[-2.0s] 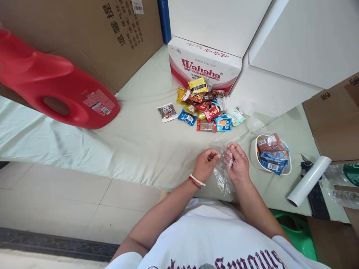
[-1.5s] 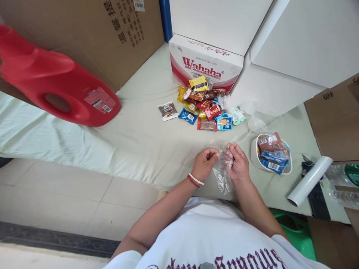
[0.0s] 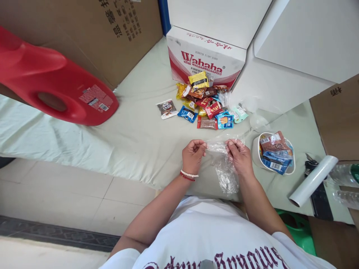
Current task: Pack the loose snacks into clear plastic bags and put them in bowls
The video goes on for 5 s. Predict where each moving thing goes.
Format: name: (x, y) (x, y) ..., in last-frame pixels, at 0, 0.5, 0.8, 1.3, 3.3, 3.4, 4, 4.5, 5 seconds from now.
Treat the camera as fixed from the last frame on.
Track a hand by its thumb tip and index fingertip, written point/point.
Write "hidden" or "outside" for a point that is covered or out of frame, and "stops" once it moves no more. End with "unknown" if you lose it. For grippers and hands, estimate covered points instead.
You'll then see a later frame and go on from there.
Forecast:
clear plastic wrap sheet: (225, 164) (225, 165) (224, 165) (224, 166) (210, 145) (211, 147) (213, 147) (208, 149) (209, 152)
left hand: (206, 142)/(204, 143) (200, 141)/(200, 144) (205, 147)/(205, 145) (209, 149)/(210, 150) unknown
right hand: (229, 141)/(226, 143) (232, 142)/(229, 144) (230, 143)/(228, 146) (229, 146)/(226, 148) (231, 140)/(230, 142) (232, 140)/(231, 142) (235, 143)/(233, 144) (235, 144)/(234, 146) (237, 145)/(236, 147)

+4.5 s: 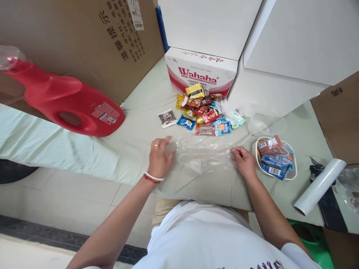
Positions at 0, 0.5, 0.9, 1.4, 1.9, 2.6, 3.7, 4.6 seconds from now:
clear plastic wrap sheet: (205, 155) (205, 158) (209, 164) (203, 166) (203, 166) (203, 166) (203, 166) (198, 168)
red-brown snack packet with dark stripe: (195, 102) (195, 102) (195, 102) (195, 102) (195, 101) (193, 156) stops
yellow snack packet with black stripe: (195, 91) (195, 91) (195, 91) (195, 91) (195, 91) (191, 92) (201, 158) (209, 154)
left hand: (178, 153)/(176, 140) (180, 187)/(184, 180) (201, 162)/(202, 153) (192, 160)/(189, 145) (192, 160)/(189, 145) (188, 165)/(187, 151) (188, 168)/(187, 152) (179, 200)/(187, 192)
right hand: (232, 149)/(231, 151) (234, 150)/(234, 152) (233, 158)/(233, 160) (215, 121)/(215, 120) (205, 103)/(206, 105) (197, 103)/(196, 96) (205, 163)/(197, 149) (228, 183)/(219, 168)

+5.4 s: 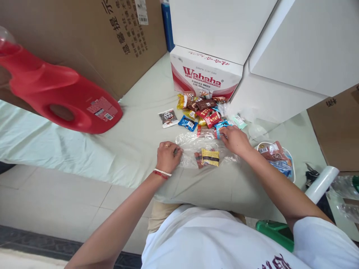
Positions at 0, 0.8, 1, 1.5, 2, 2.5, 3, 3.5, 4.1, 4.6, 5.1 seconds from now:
clear plastic wrap sheet: (203, 151) (200, 155) (195, 156) (198, 154) (205, 155) (205, 156) (215, 153) (204, 152) (308, 165) (278, 155) (283, 153)
red-brown snack packet with dark stripe: (199, 158) (199, 158) (199, 158) (196, 154) (196, 156) (197, 157) hidden hidden (309, 159) (296, 156) (284, 153)
yellow snack packet with black stripe: (210, 158) (210, 158) (210, 158) (210, 156) (205, 152) (206, 155) (211, 155) (247, 161) (306, 170) hidden hidden
left hand: (181, 150)/(180, 149) (182, 148)/(179, 150) (182, 148)/(179, 150) (202, 170)/(211, 163) (197, 168)/(204, 164) (190, 159)/(190, 160) (208, 153)/(209, 154) (207, 155)/(202, 140) (195, 177)/(192, 167) (188, 184)/(192, 181) (184, 185)/(190, 182)
right hand: (220, 137)/(218, 137) (199, 143)/(201, 142) (199, 148)/(201, 148) (199, 143)/(200, 143) (206, 160)/(199, 159) (207, 164)/(197, 163) (222, 150)/(221, 145) (212, 153)/(205, 147) (326, 173)/(324, 165) (290, 152)/(282, 156) (319, 128)/(312, 132)

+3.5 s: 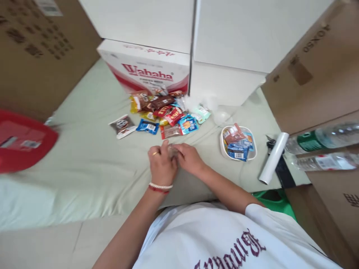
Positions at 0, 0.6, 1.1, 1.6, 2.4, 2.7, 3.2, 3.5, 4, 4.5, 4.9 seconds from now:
clear plastic wrap sheet: (173, 152) (267, 137) (246, 133) stops
red-brown snack packet with dark stripe: hidden (259, 134) (251, 134) (244, 133) stops
yellow snack packet with black stripe: (215, 149) (262, 144) hidden hidden hidden hidden hidden hidden hidden hidden hidden
clear plastic wrap sheet: hidden hidden hidden hidden (203, 110) (188, 164) (186, 156) (183, 152) (189, 155) (189, 153) (181, 152)
left hand: (174, 155)/(166, 141) (164, 181)/(160, 172) (162, 190)/(165, 186) (157, 192)/(162, 187) (155, 181)/(160, 182) (178, 154)/(188, 158) (190, 168)/(186, 166) (169, 157)/(169, 161) (173, 162)/(172, 166) (166, 158)/(172, 154) (181, 163)/(181, 172)
right hand: (178, 151)/(172, 148) (273, 142)/(273, 136) (252, 130)/(247, 136) (265, 104)/(261, 108) (209, 103)/(214, 105) (197, 157)/(199, 159) (186, 160)/(187, 162) (195, 154)/(196, 157) (204, 152)/(204, 153) (212, 147)/(210, 146) (208, 172)/(199, 173)

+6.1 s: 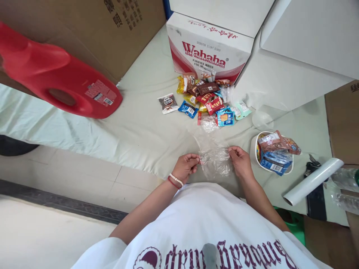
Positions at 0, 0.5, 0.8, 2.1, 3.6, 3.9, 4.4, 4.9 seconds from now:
clear plastic wrap sheet: (213, 155) (215, 156) (217, 160) (239, 159) (227, 156) (211, 140) (190, 159) (200, 147)
left hand: (203, 159)/(199, 159) (208, 169)/(204, 169) (209, 177)/(202, 178) (234, 154)/(241, 147) (217, 140)/(214, 142) (189, 133)/(186, 136) (168, 129)/(166, 132) (193, 153)/(193, 146)
right hand: (229, 149)/(227, 151) (232, 150)/(231, 154) (229, 152)/(229, 156) (223, 139)/(222, 140) (220, 144)/(220, 141) (239, 136)/(238, 137) (236, 137)/(237, 137) (231, 120)/(234, 122)

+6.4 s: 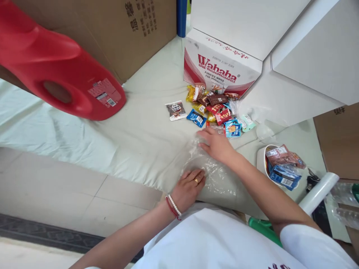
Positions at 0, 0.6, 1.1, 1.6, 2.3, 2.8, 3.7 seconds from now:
clear plastic wrap sheet: (209, 168) (208, 161) (208, 161) (208, 161) (210, 166) (217, 165) (204, 155)
long golden-yellow snack packet: (212, 117) (211, 115) (218, 112) (217, 166) (217, 166) (217, 166) (206, 162)
left hand: (202, 184)/(206, 180) (199, 171)/(199, 168) (198, 171)/(198, 157) (195, 171)/(197, 155) (183, 193)/(188, 181) (179, 174)/(179, 174) (197, 171)/(204, 167)
right hand: (202, 145)/(197, 139) (209, 119)/(212, 113) (228, 113)/(227, 113) (223, 159)/(222, 153) (220, 181)/(217, 164) (241, 175)/(235, 175) (206, 137)/(205, 137)

